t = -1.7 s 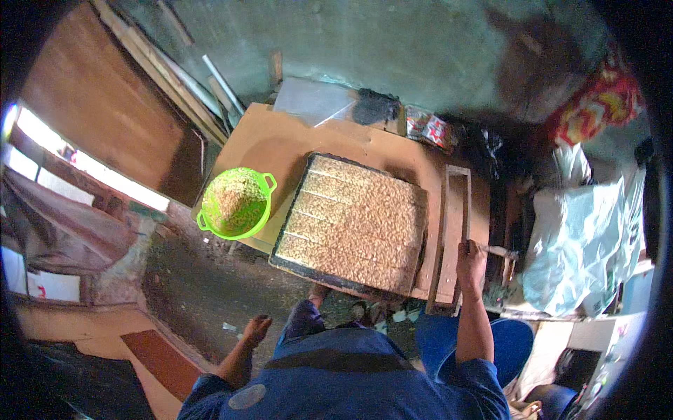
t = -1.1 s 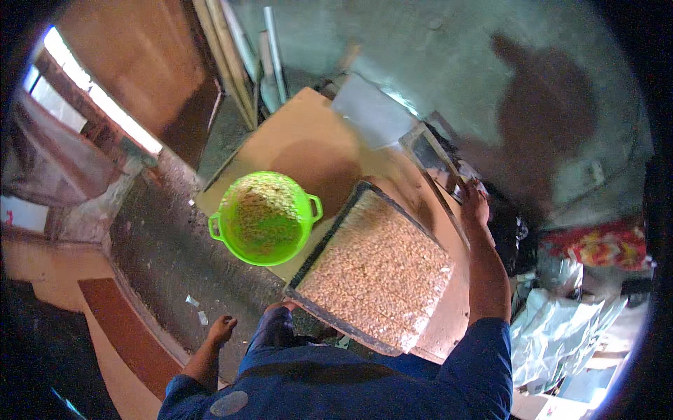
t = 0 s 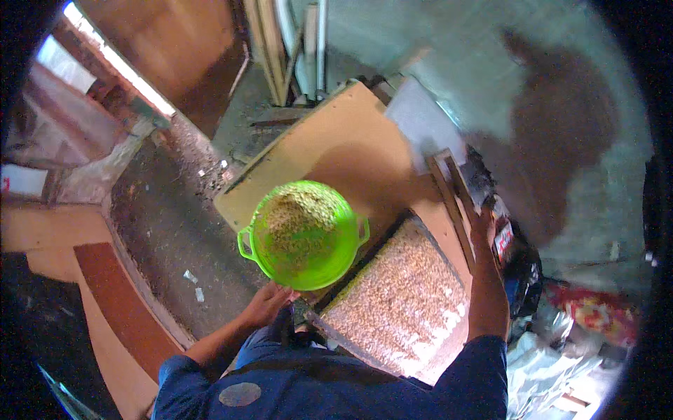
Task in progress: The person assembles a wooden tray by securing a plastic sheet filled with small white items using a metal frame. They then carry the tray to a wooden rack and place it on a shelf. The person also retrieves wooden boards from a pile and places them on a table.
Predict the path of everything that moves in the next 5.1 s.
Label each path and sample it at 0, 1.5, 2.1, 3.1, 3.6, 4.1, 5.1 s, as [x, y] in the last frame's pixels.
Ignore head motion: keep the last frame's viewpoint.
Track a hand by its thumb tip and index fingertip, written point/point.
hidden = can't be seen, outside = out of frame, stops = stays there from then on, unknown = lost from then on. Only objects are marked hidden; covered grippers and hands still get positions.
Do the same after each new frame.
narrow wooden mould frame: [459, 210] [457, 194] stops
left hand: [291, 290]/[298, 288] outside [340, 402]/[344, 402] [296, 392]/[305, 392] [308, 365]/[311, 370] [303, 353]/[309, 352] [310, 355]/[316, 353]
right hand: [476, 214]/[482, 208] outside/[383, 412] outside/[319, 417] [136, 415]/[130, 412] outside outside outside

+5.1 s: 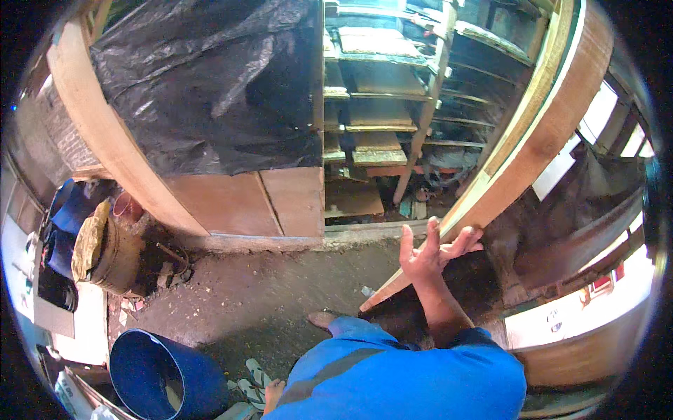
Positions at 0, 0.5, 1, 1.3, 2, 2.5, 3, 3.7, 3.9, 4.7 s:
wooden door with wire mesh and black plastic: [515, 142] [532, 201] [538, 212] [545, 215] [543, 214] [550, 196] hidden hidden hidden hidden
left hand: [283, 382]/[278, 380] [289, 366]/[284, 364] [292, 368]/[287, 367] [295, 344]/[289, 341] [327, 308]/[319, 305] [333, 379]/[332, 383] [383, 396]/[389, 398] [394, 391]/[396, 388] [391, 408]/[394, 404] outside
right hand: [410, 228]/[433, 217] [507, 252]/[550, 258] [561, 276]/[586, 295] [586, 286]/[602, 304] [562, 279]/[576, 287] [427, 253]/[427, 258] [354, 270]/[358, 270] [300, 306]/[297, 306] [286, 329]/[288, 327] outside

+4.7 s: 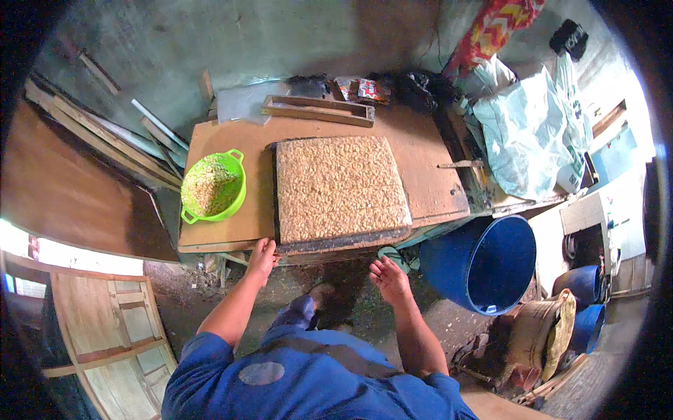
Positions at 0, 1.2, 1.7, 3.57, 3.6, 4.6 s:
tray of plastic-wrapped soybeans: [340, 191] [334, 193] [334, 194] [363, 229] [357, 229] [255, 337]
left hand: [273, 241]/[272, 240] [274, 227]/[284, 230] [270, 226]/[282, 232] [288, 165]/[310, 175] [292, 162]/[314, 173] [369, 197]/[380, 239]
right hand: [389, 262]/[383, 258] [376, 249]/[377, 245] [372, 250]/[371, 239] [335, 291]/[347, 281] [328, 295]/[341, 287] [194, 379]/[204, 389]

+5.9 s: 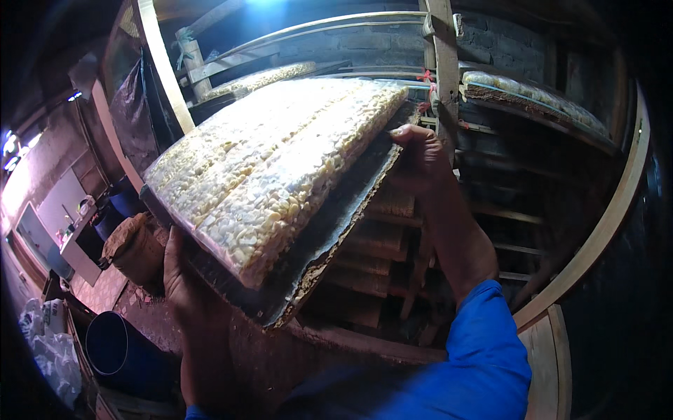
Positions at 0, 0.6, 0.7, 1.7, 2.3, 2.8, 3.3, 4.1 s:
tray of plastic-wrapped soybeans: [279, 178] [295, 130] [299, 127] [327, 126] [351, 120] [361, 111] [365, 97] [369, 94]
left hand: [170, 236]/[197, 204] [250, 138]/[263, 124] [257, 134]/[268, 122] [293, 123]/[298, 120] [279, 132]/[290, 127] [290, 117]/[294, 117] [308, 99]/[309, 104] [320, 93]/[318, 102]
right hand: [395, 131]/[389, 127] [407, 89]/[400, 84] [408, 88]/[401, 84] [422, 141]/[377, 118] [394, 121]/[384, 110] [403, 111]/[394, 100] [404, 88]/[398, 85] [403, 86]/[398, 82]

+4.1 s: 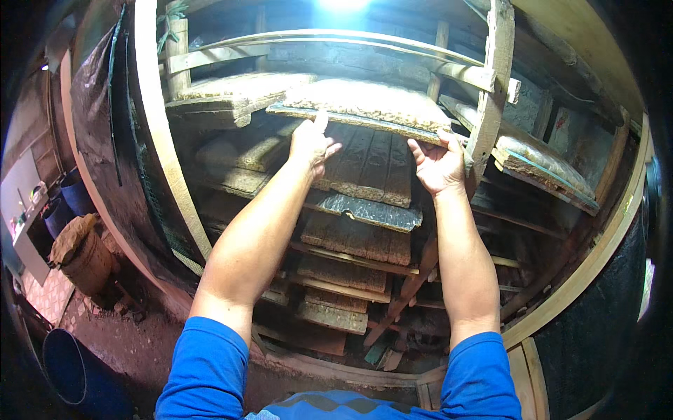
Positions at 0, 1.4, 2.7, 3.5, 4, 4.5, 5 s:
tray of plastic-wrapped soybeans: [363, 106] [348, 99] stops
wooden door with wire mesh and black plastic: [578, 352] outside [544, 417] outside outside outside outside
left hand: [326, 113]/[315, 119] [256, 379]/[256, 381] [258, 399]/[258, 400] [238, 392]/[239, 395] [244, 384]/[242, 386] [240, 407]/[238, 407] [247, 398]/[245, 395]
right hand: [443, 132]/[435, 122] [540, 384]/[555, 387] [527, 384]/[542, 390] unknown

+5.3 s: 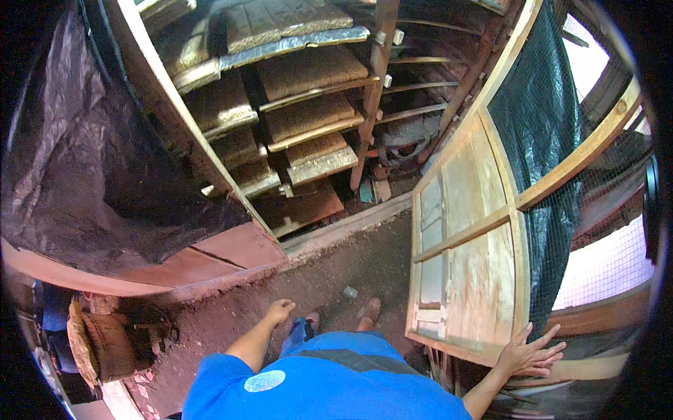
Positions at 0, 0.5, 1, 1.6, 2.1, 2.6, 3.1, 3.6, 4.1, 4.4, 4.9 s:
wooden door with wire mesh and black plastic: [526, 202] [520, 214] [507, 233] [467, 185] [417, 168] [406, 139] [402, 97] [426, 105] stops
left hand: [294, 304]/[291, 303] [318, 310]/[317, 306] [410, 350]/[425, 319] [363, 343]/[376, 318] [272, 268]/[288, 257] [233, 230]/[245, 220] [219, 208]/[236, 211] [275, 227]/[278, 235] [343, 260]/[332, 266] [359, 295]/[353, 302] [347, 320]/[342, 316]
right hand: [534, 325]/[560, 325] [515, 364]/[541, 378] [459, 365]/[474, 369] [369, 366]/[363, 361] [418, 337]/[437, 324] [378, 389]/[375, 395] [395, 376]/[391, 379] [392, 387]/[391, 390] [332, 414]/[330, 417] [279, 411]/[280, 413] outside

